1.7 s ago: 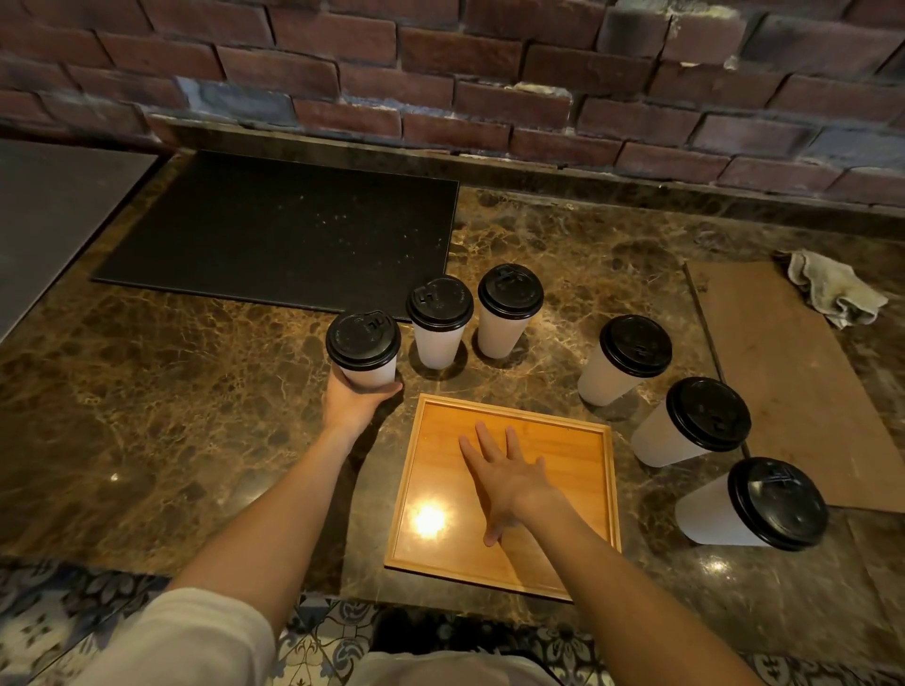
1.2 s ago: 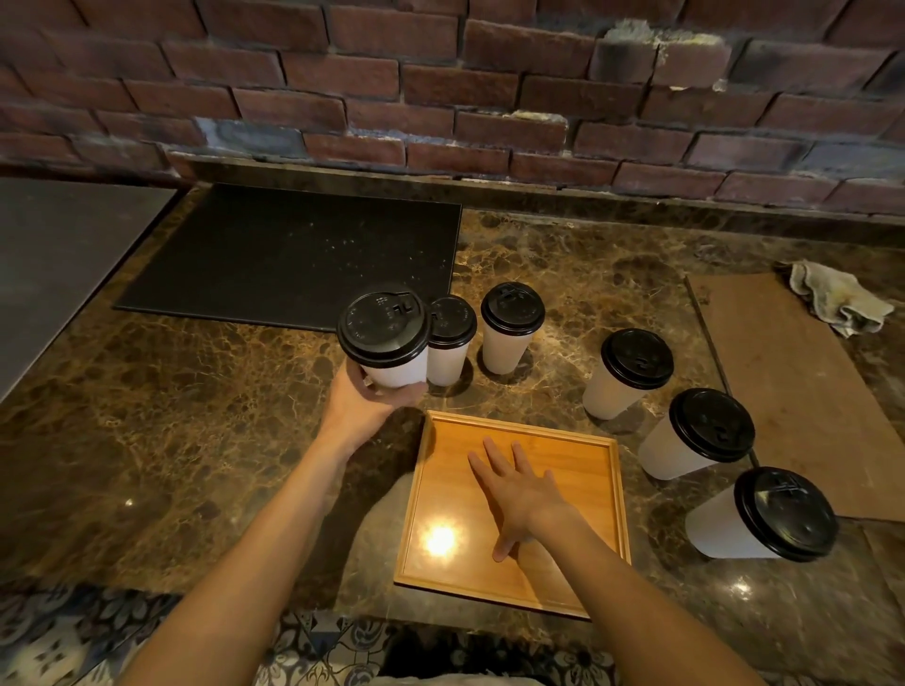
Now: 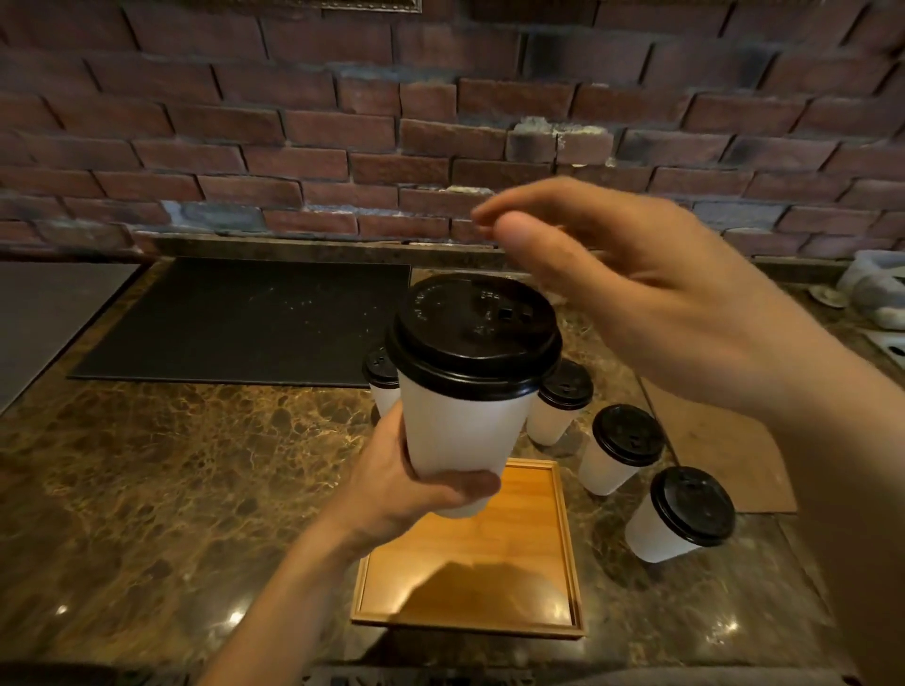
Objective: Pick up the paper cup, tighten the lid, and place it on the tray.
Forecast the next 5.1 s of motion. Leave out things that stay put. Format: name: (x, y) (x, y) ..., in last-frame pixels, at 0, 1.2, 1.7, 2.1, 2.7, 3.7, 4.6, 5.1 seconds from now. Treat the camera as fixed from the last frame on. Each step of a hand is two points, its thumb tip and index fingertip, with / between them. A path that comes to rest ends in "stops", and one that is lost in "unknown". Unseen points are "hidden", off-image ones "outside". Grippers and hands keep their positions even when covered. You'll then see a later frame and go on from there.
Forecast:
white paper cup with black lid: (470, 392) (478, 391) (484, 383) (480, 350) (473, 368) (446, 355) (444, 348) (461, 362)
left hand: (501, 511)/(481, 401) (539, 466)/(499, 355) (530, 455)/(508, 350) (524, 446)/(499, 330) (504, 476)/(516, 362) (479, 465)/(498, 350) (472, 455)/(468, 323) (489, 456)/(459, 333)
right hand: (505, 211)/(460, 214) (400, 285)/(434, 275) (415, 296)/(398, 280) (411, 254)/(390, 251) (397, 279)/(366, 249) (370, 259)/(339, 230) (458, 396)/(463, 215) (429, 406)/(454, 287)

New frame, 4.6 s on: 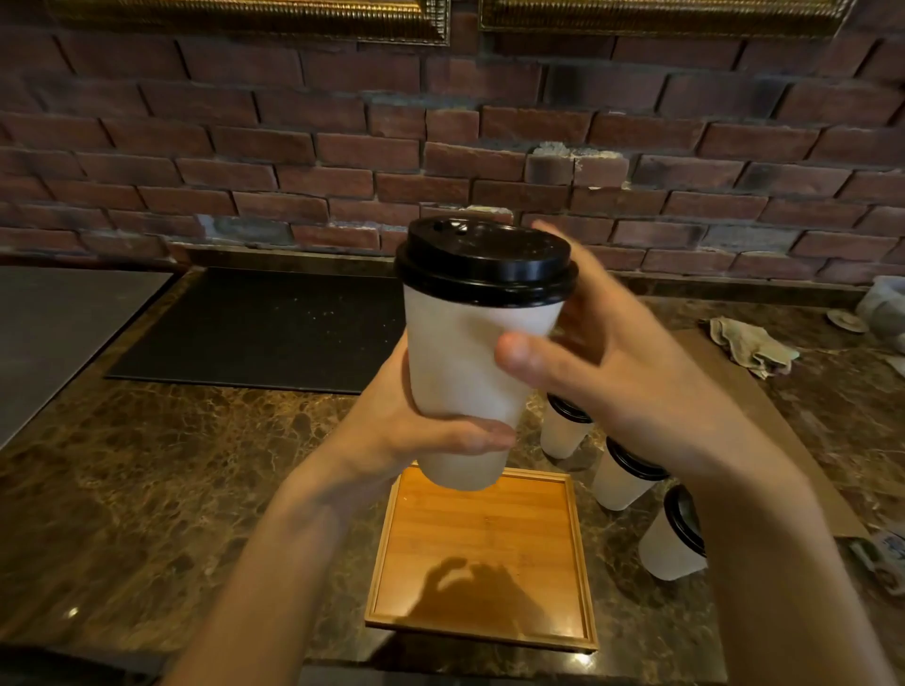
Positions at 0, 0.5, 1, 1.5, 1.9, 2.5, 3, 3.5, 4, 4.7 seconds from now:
white paper cup with black lid: (477, 347) (490, 361) (492, 360) (494, 352) (503, 357) (508, 365) (510, 338) (519, 339) (519, 360) (523, 325)
left hand: (499, 446)/(494, 328) (513, 450)/(484, 339) (518, 414)/(483, 338) (526, 423)/(489, 331) (529, 440)/(510, 331) (533, 439)/(506, 326) (546, 416)/(483, 295) (539, 428)/(512, 318) (527, 459)/(538, 369) (537, 412)/(512, 316)
right hand: (498, 379)/(496, 229) (466, 395)/(485, 293) (445, 374)/(502, 295) (465, 366)/(505, 290) (491, 381)/(489, 304) (500, 384)/(493, 315) (464, 363)/(518, 282) (485, 375)/(524, 280) (510, 410)/(505, 303) (484, 353)/(530, 271)

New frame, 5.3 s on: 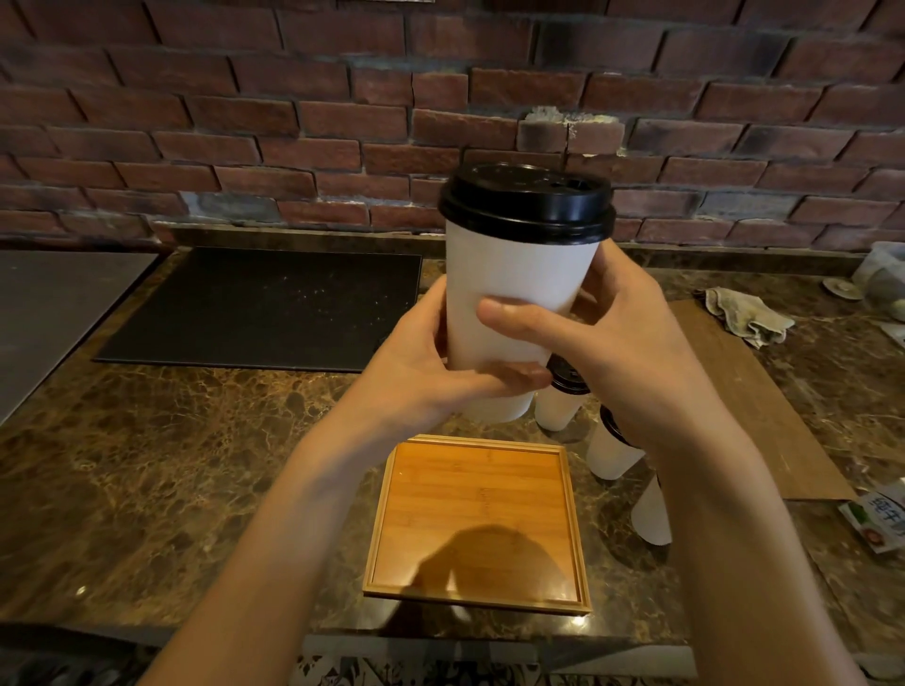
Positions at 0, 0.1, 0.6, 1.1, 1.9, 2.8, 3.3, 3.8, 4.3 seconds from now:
white paper cup with black lid: (516, 287) (513, 289) (506, 305) (504, 281) (514, 295) (508, 283) (515, 285) (509, 303) (493, 272)
left hand: (533, 382)/(511, 278) (535, 392)/(517, 287) (525, 401)/(528, 303) (541, 367)/(504, 270) (537, 401)/(523, 289) (547, 382)/(507, 272) (535, 400)/(513, 284) (530, 407)/(528, 301) (513, 359)/(485, 267)
right hand: (490, 318)/(520, 223) (493, 331)/(519, 230) (500, 347)/(505, 245) (450, 298)/(523, 217) (485, 325)/(502, 236) (451, 304)/(520, 218) (460, 321)/(520, 213) (482, 348)/(499, 244) (450, 296)/(523, 209)

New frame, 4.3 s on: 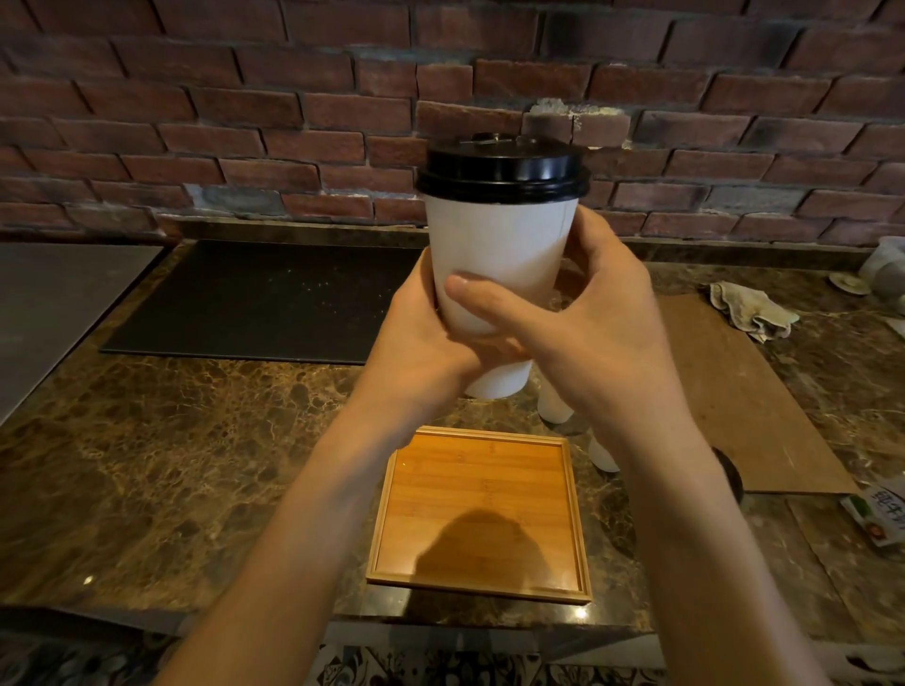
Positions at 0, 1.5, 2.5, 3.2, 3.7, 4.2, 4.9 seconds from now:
white paper cup with black lid: (498, 259) (489, 259) (504, 258) (495, 267) (489, 263) (493, 280) (482, 264)
left hand: (517, 346)/(489, 254) (524, 350)/(492, 243) (532, 344)/(496, 229) (533, 345)/(486, 228) (520, 332)/(469, 222) (518, 359)/(495, 250) (527, 329)/(472, 222)
right hand: (455, 281)/(527, 196) (474, 292)/(489, 214) (469, 288)/(509, 200) (454, 304)/(497, 216) (443, 282)/(507, 206) (481, 313)/(491, 228) (439, 292)/(495, 211)

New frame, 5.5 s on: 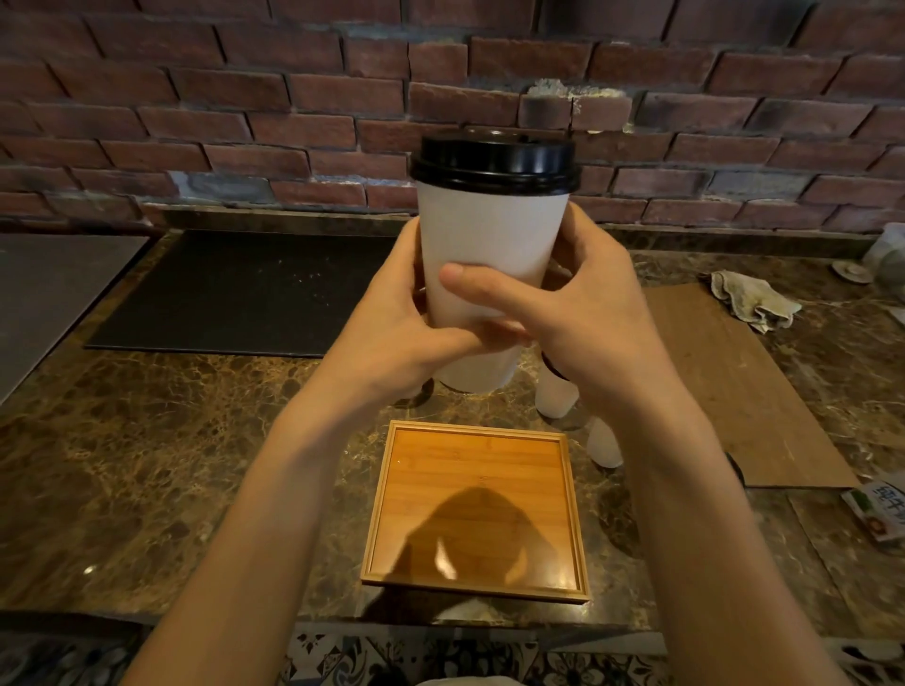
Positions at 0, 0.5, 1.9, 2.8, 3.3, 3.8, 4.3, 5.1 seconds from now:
white paper cup with black lid: (488, 255) (490, 275) (496, 279) (489, 270) (482, 283) (489, 397) (469, 472) (412, 417)
left hand: (509, 337)/(474, 210) (508, 361)/(491, 243) (498, 370)/(479, 239) (497, 358)/(473, 230) (451, 362)/(429, 256) (346, 462)/(325, 429) (351, 497)/(328, 465) (351, 493)/(326, 465)
right hand: (448, 274)/(498, 200) (473, 312)/(484, 221) (472, 323)/(498, 225) (448, 310)/(505, 209) (441, 334)/(502, 225) (450, 442)/(504, 362) (437, 505)/(482, 445) (385, 447)/(430, 395)

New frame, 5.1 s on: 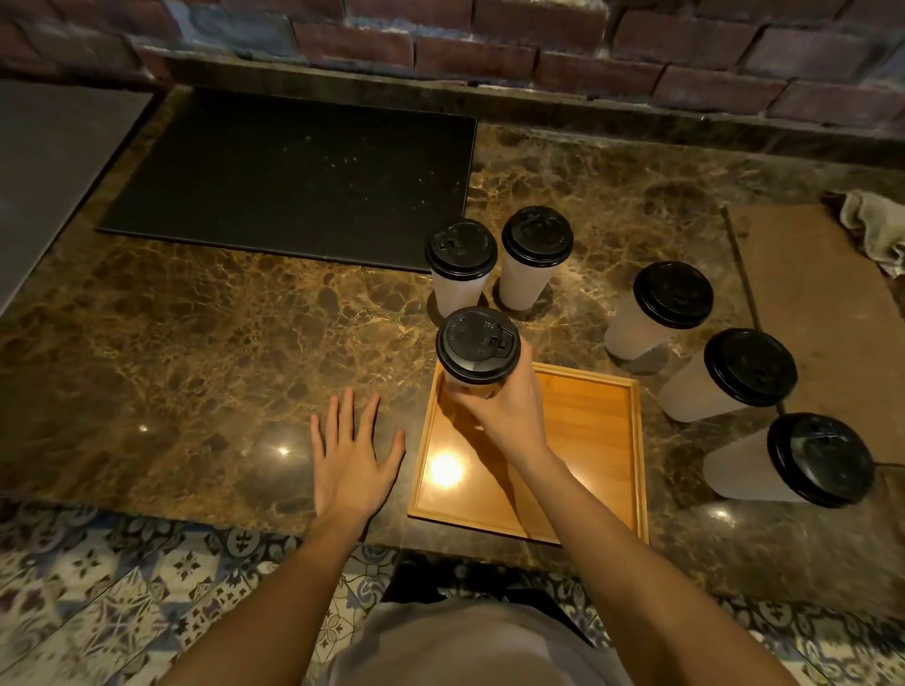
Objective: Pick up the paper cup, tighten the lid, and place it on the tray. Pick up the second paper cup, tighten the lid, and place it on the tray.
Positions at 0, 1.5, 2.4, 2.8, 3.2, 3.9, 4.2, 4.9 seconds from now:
white paper cup with black lid: (460, 266) (454, 259) (529, 38) outside outside hidden hidden hidden
left hand: (399, 428)/(370, 392) (397, 426)/(372, 391) (400, 422)/(372, 392) (398, 426)/(370, 389) (395, 428)/(369, 390) outside/(756, 458) outside/(858, 561) outside
right hand: (442, 386)/(495, 329) (436, 299)/(459, 255) (483, 107)/(526, 8) (776, 251)/outside (798, 639)/outside outside outside unknown

